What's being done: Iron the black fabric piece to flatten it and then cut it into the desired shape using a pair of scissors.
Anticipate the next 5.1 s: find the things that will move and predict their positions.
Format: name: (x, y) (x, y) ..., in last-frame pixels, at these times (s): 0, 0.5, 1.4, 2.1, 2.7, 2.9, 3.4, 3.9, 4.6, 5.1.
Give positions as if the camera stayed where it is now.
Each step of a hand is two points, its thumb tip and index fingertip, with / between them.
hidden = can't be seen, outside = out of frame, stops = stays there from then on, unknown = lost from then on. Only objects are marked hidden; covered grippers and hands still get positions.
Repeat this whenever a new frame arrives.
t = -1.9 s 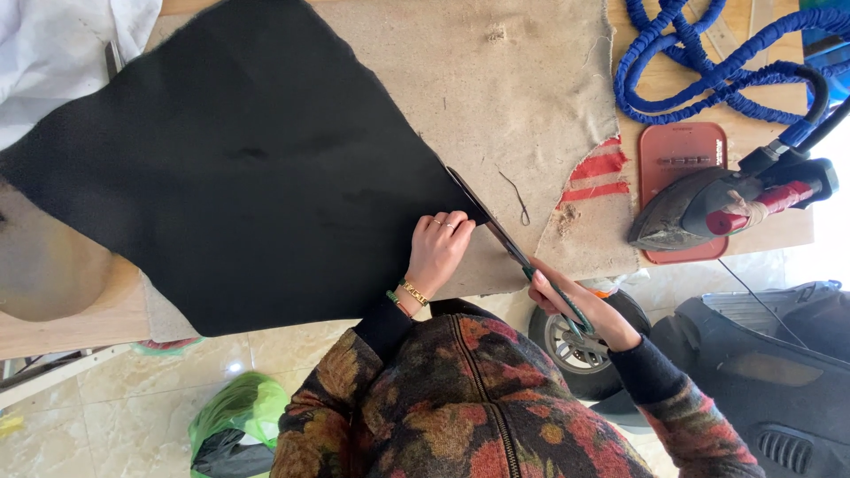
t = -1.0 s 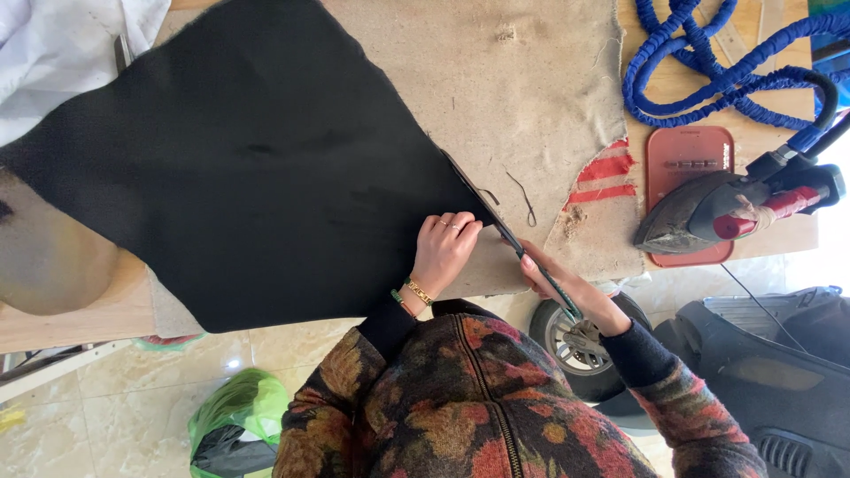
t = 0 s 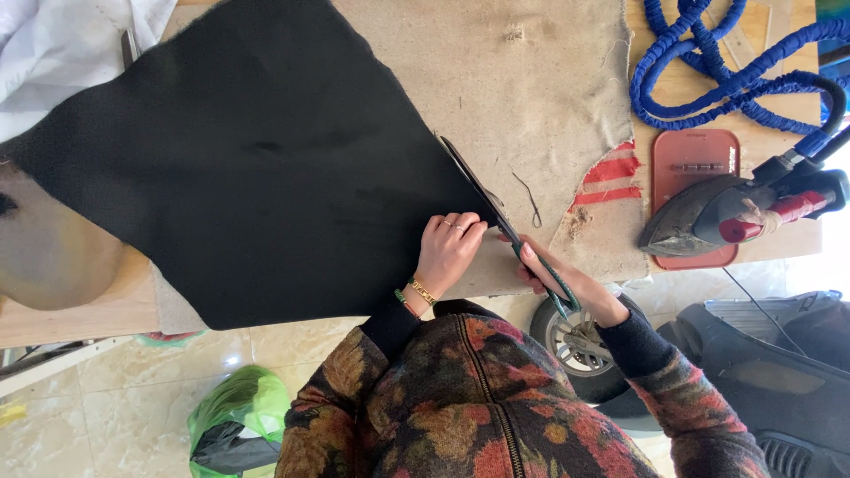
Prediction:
large green-handled scissors: (510, 232) (511, 236) (502, 222) (521, 236) (520, 240) (520, 239) (520, 238) (518, 236) (517, 232) (548, 228)
left hand: (482, 226)/(483, 229) (482, 226)/(483, 229) (482, 226)/(483, 229) (480, 224)/(477, 230) (473, 228)/(472, 231) (473, 228)/(472, 232) (473, 228)/(472, 231) (473, 228)/(472, 232) (472, 227)/(471, 232) (455, 231)/(459, 216)
right hand: (520, 242)/(506, 260) (517, 244)/(501, 252) (507, 230)/(496, 249) (518, 290)/(542, 244) (513, 289)/(542, 239) (514, 288)/(542, 239) (515, 287)/(541, 238) (514, 284)/(540, 236) (511, 278)/(534, 238) (544, 255)/(543, 234)

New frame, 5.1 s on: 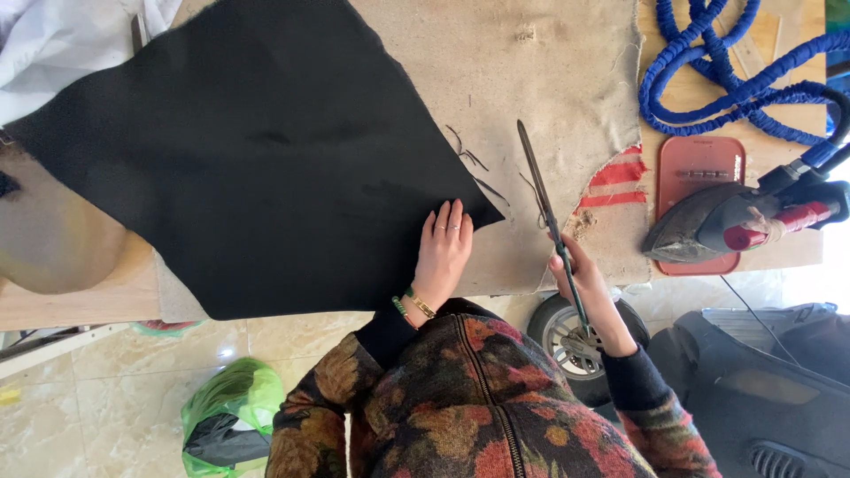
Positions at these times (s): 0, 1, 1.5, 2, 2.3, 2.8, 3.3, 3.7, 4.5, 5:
black fabric piece: (272, 159) (300, 178) stops
large green-handled scissors: (554, 230) (507, 271) (487, 249) (487, 248) (474, 222) (469, 209) (469, 205) (466, 198) (457, 183) (440, 148)
left hand: (460, 230)/(465, 215) (467, 301)/(460, 305) (464, 305)/(455, 306) (466, 307)/(457, 306) (465, 309)/(457, 309) (463, 310)/(455, 309) (460, 311)/(453, 312) (459, 311)/(452, 312) (456, 311)/(446, 314) (451, 314)/(443, 320)
right hand: (549, 256)/(548, 235) (531, 279)/(513, 318) (500, 272)/(480, 265) (498, 269)/(476, 270) (484, 253)/(470, 246) (486, 227)/(474, 225) (485, 226)/(476, 222) (474, 214)/(465, 214) (461, 198)/(459, 196) (432, 168)/(450, 170)

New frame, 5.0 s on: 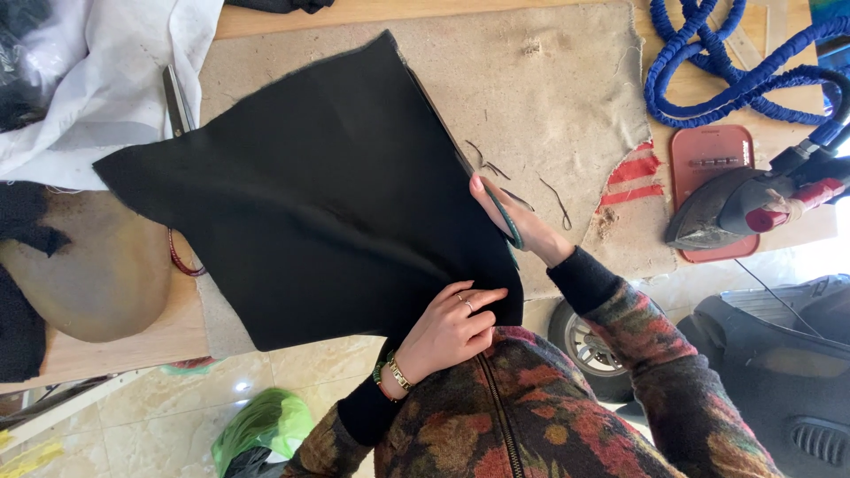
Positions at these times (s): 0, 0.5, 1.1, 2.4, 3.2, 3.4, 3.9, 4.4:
large green-handled scissors: (464, 162) (455, 148) (443, 133) (431, 123) (430, 119) (440, 132) (429, 116) (466, 115)
right hand: (461, 182)/(472, 182) (452, 162)/(458, 169) (439, 141)/(451, 151) (415, 127)/(433, 139) (416, 123)/(430, 135) (429, 135)/(440, 147) (423, 118)/(440, 132) (459, 131)/(465, 131)

